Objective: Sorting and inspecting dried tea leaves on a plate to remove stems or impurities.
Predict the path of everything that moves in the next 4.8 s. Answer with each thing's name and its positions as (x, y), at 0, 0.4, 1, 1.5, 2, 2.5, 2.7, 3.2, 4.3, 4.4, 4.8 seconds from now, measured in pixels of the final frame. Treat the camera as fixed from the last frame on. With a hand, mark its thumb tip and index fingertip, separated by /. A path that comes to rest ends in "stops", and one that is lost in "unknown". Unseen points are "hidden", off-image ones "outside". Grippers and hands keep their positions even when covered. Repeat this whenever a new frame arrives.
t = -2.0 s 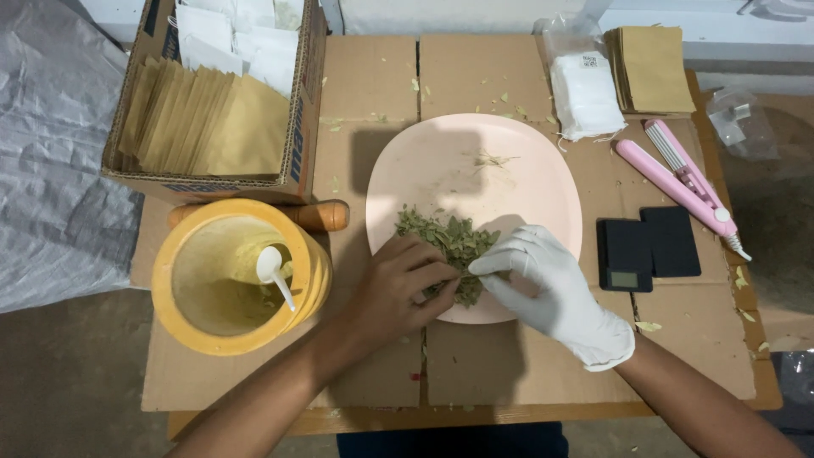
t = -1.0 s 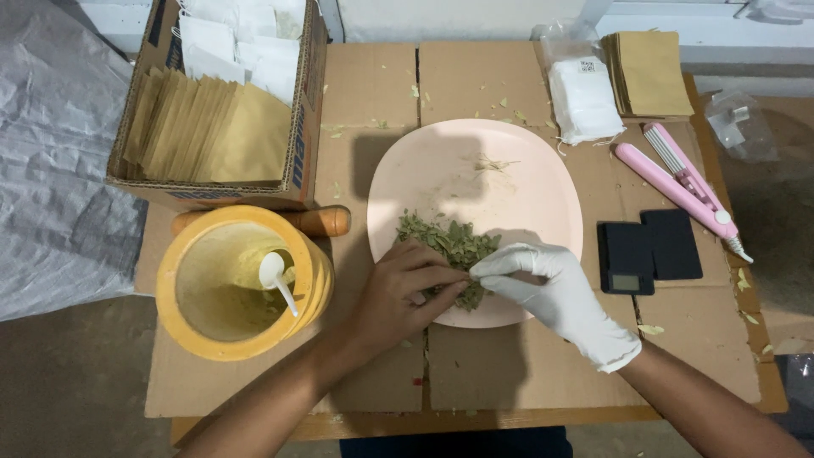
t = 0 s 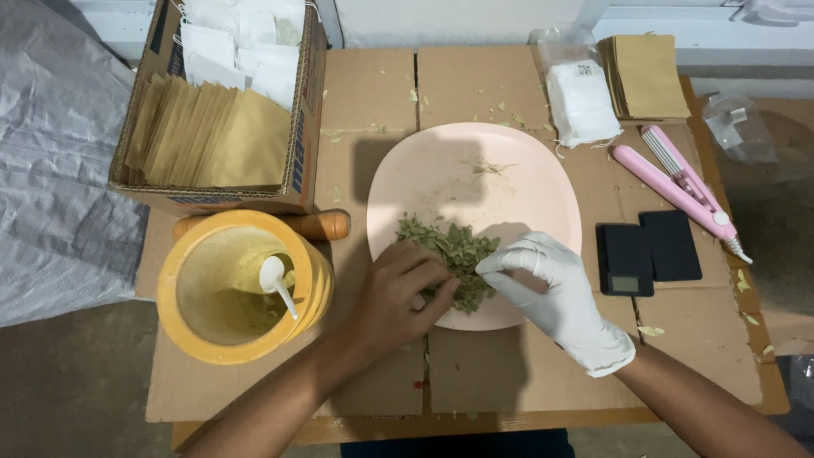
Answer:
left hand: (458, 278)/(452, 285) (469, 291)/(467, 283) (457, 277)/(458, 279) (455, 277)/(455, 281) (454, 274)/(453, 277) (451, 270)/(449, 273) (453, 271)/(450, 277) (449, 267)/(451, 251) (439, 278)/(450, 259) (441, 280)/(451, 253) (444, 267)/(451, 246)
right hand: (481, 272)/(478, 265) (472, 286)/(469, 279) (508, 218)/(500, 212) (494, 160)/(490, 154) (516, 213)/(517, 198) (463, 288)/(454, 266) (465, 277)/(462, 265) (496, 169)/(496, 167) (497, 261)/(492, 259) (501, 272)/(497, 263) (495, 284)/(498, 255)

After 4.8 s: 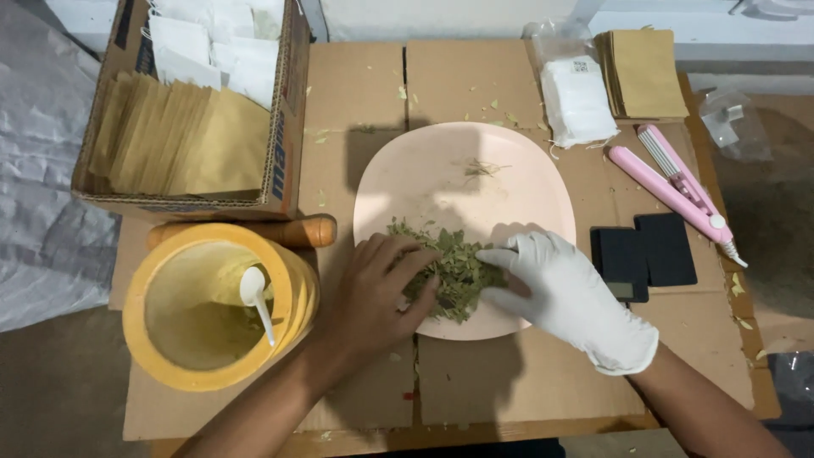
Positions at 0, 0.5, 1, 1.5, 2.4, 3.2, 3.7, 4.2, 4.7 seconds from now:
left hand: (435, 279)/(442, 257) (421, 283)/(445, 271) (448, 285)/(453, 269) (449, 288)/(454, 275) (438, 280)/(443, 275) (432, 275)/(434, 272) (435, 276)/(442, 265) (445, 284)/(454, 272) (438, 275)/(439, 271)
right hand: (488, 292)/(491, 261) (482, 283)/(473, 264) (466, 291)/(457, 261) (474, 289)/(462, 267) (478, 276)/(464, 260) (495, 278)/(476, 260) (489, 274)/(475, 255) (475, 286)/(462, 274) (475, 278)/(464, 268)

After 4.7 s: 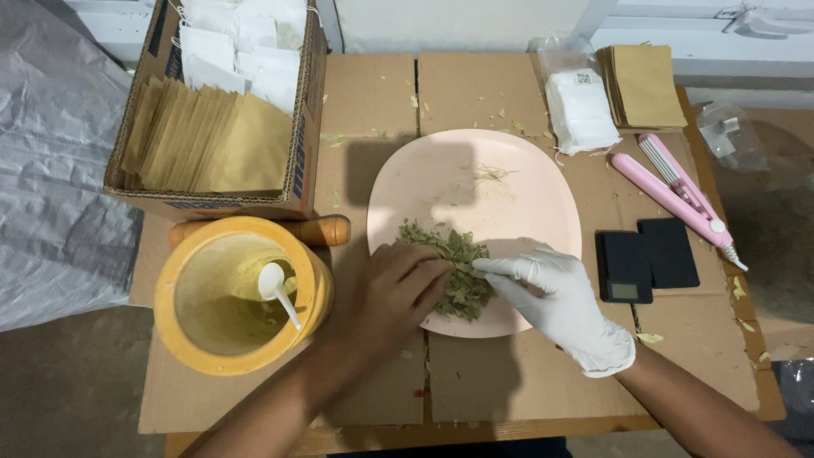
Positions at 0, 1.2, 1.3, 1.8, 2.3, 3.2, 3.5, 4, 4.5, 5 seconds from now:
left hand: (450, 269)/(451, 266) (453, 277)/(453, 277) (451, 276)/(452, 276) (456, 280)/(456, 280) (456, 283)/(457, 280) (456, 288)/(462, 264) (444, 293)/(467, 280) (449, 290)/(459, 280) (422, 271)/(440, 266) (435, 277)/(439, 279)
right hand: (484, 274)/(474, 264) (475, 295)/(478, 273) (480, 294)/(481, 273) (487, 289)/(480, 262) (496, 266)/(495, 261) (524, 180)/(523, 146) (518, 250)/(512, 242) (492, 284)/(494, 270) (478, 283)/(474, 275) (462, 288)/(463, 272)

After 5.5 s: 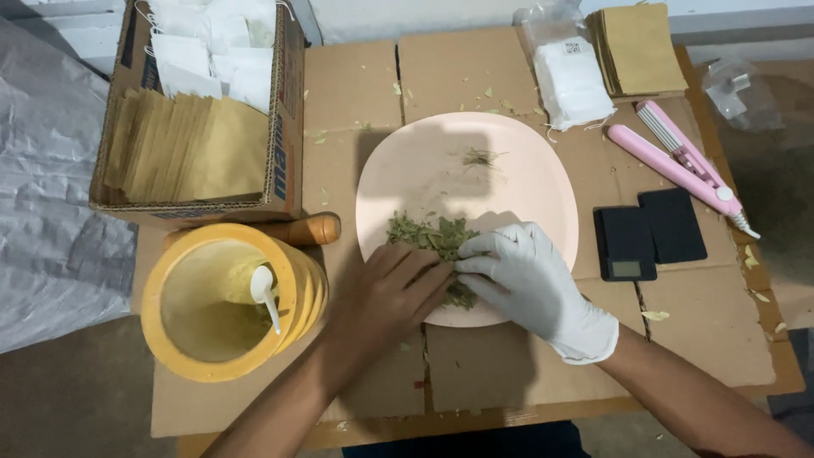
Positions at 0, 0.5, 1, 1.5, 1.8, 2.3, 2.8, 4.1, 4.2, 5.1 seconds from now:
left hand: (453, 280)/(448, 274) (456, 284)/(452, 278) (429, 270)/(427, 265) (441, 273)/(447, 267) (444, 273)/(451, 267) (442, 273)/(449, 268) (446, 277)/(447, 274) (437, 273)/(440, 274) (437, 273)/(440, 273) (450, 284)/(448, 285)
right hand: (459, 276)/(459, 269) (462, 279)/(461, 271) (466, 273)/(463, 264) (465, 278)/(464, 269) (465, 277)/(463, 267) (465, 273)/(466, 265) (465, 277)/(463, 268) (493, 252)/(473, 247) (508, 255)/(485, 228) (463, 280)/(461, 272)

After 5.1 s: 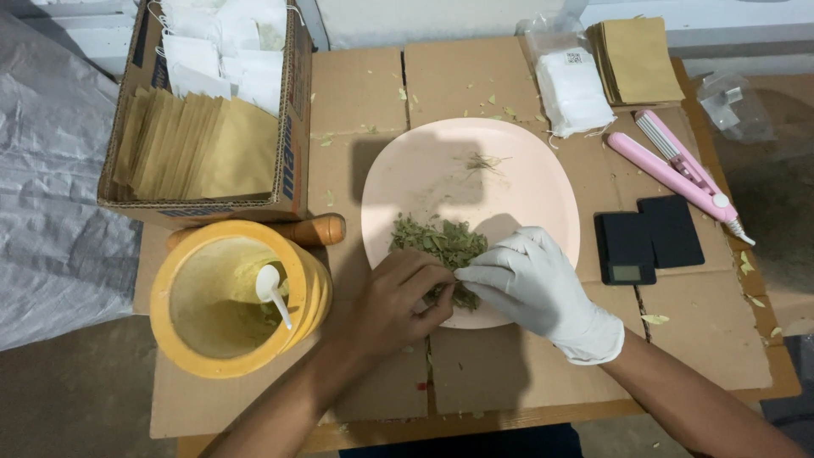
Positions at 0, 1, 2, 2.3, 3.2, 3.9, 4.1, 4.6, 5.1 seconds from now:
left hand: (455, 283)/(454, 284) (446, 280)/(449, 264) (449, 280)/(455, 257) (459, 286)/(464, 261) (448, 278)/(452, 254) (459, 284)/(460, 275) (461, 284)/(460, 280) (462, 283)/(460, 284) (449, 274)/(455, 261)
right hand: (467, 281)/(465, 273) (488, 167)/(488, 167) (501, 170)/(499, 165) (515, 241)/(522, 240) (505, 257)/(516, 264) (473, 285)/(483, 278) (474, 285)/(483, 280) (466, 287)/(480, 281) (474, 284)/(474, 274)

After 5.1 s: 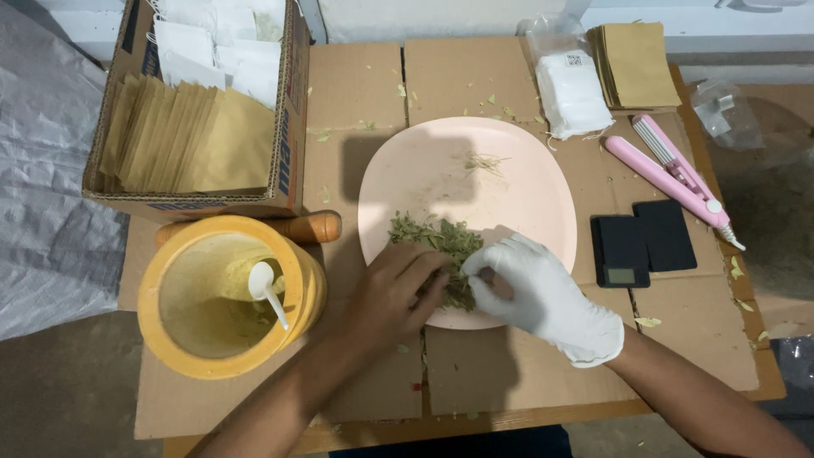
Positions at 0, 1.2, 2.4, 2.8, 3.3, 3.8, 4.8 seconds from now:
left hand: (448, 275)/(454, 262) (464, 290)/(462, 261) (449, 274)/(453, 272) stops
right hand: (471, 285)/(471, 275) (463, 282)/(456, 273) (464, 269)/(458, 271) (466, 272)/(462, 265) stops

